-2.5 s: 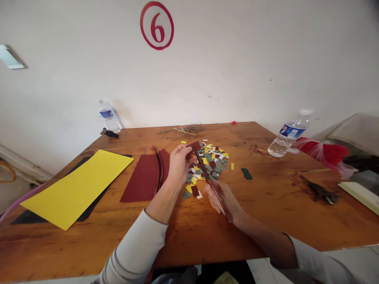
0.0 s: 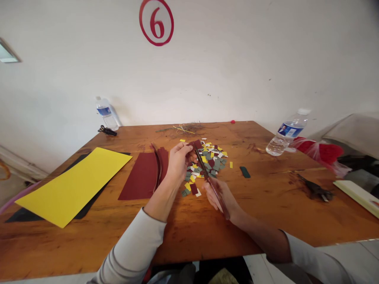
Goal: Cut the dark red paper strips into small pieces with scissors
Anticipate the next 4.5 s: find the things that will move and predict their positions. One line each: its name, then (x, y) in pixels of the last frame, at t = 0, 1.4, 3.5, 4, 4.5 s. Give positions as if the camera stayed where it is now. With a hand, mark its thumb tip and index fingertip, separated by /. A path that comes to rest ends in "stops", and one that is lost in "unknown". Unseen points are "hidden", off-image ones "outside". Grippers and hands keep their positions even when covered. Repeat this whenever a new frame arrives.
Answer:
left hand: (197, 145)/(188, 149) (195, 148)/(189, 151) (191, 179)/(192, 178) (193, 182)/(194, 181) (202, 168)/(204, 169)

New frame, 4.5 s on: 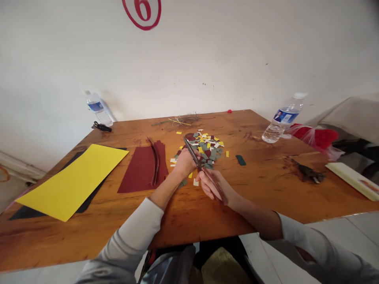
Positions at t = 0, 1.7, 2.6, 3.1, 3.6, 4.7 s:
scissors with reddish-brown handles: (201, 168) (204, 205) (206, 199) (210, 192) (208, 187) (207, 183)
small dark red paper piece: hidden (174, 154) (192, 160) (196, 153) (195, 149) (193, 146)
left hand: (199, 158)/(201, 159) (164, 156)/(164, 150) (195, 162)/(184, 169) (199, 155)/(186, 160) (197, 149)/(185, 156) (197, 147)/(187, 154)
right hand: (195, 172)/(201, 182) (193, 217)/(196, 219) (194, 212)/(203, 216) (196, 202)/(204, 207) (195, 197)/(204, 202) (196, 188)/(200, 195)

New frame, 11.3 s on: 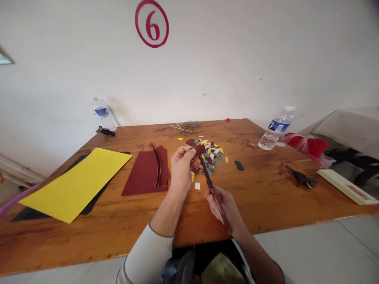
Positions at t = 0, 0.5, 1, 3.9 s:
scissors with reddish-brown handles: (211, 186) (211, 186) (211, 186) (216, 176)
left hand: (200, 147)/(192, 153) (201, 149)/(194, 154) (200, 149)/(194, 154) (192, 165)/(193, 162)
right hand: (202, 192)/(206, 201) (204, 191)/(207, 202) (202, 192)/(208, 201) (219, 169)/(210, 185)

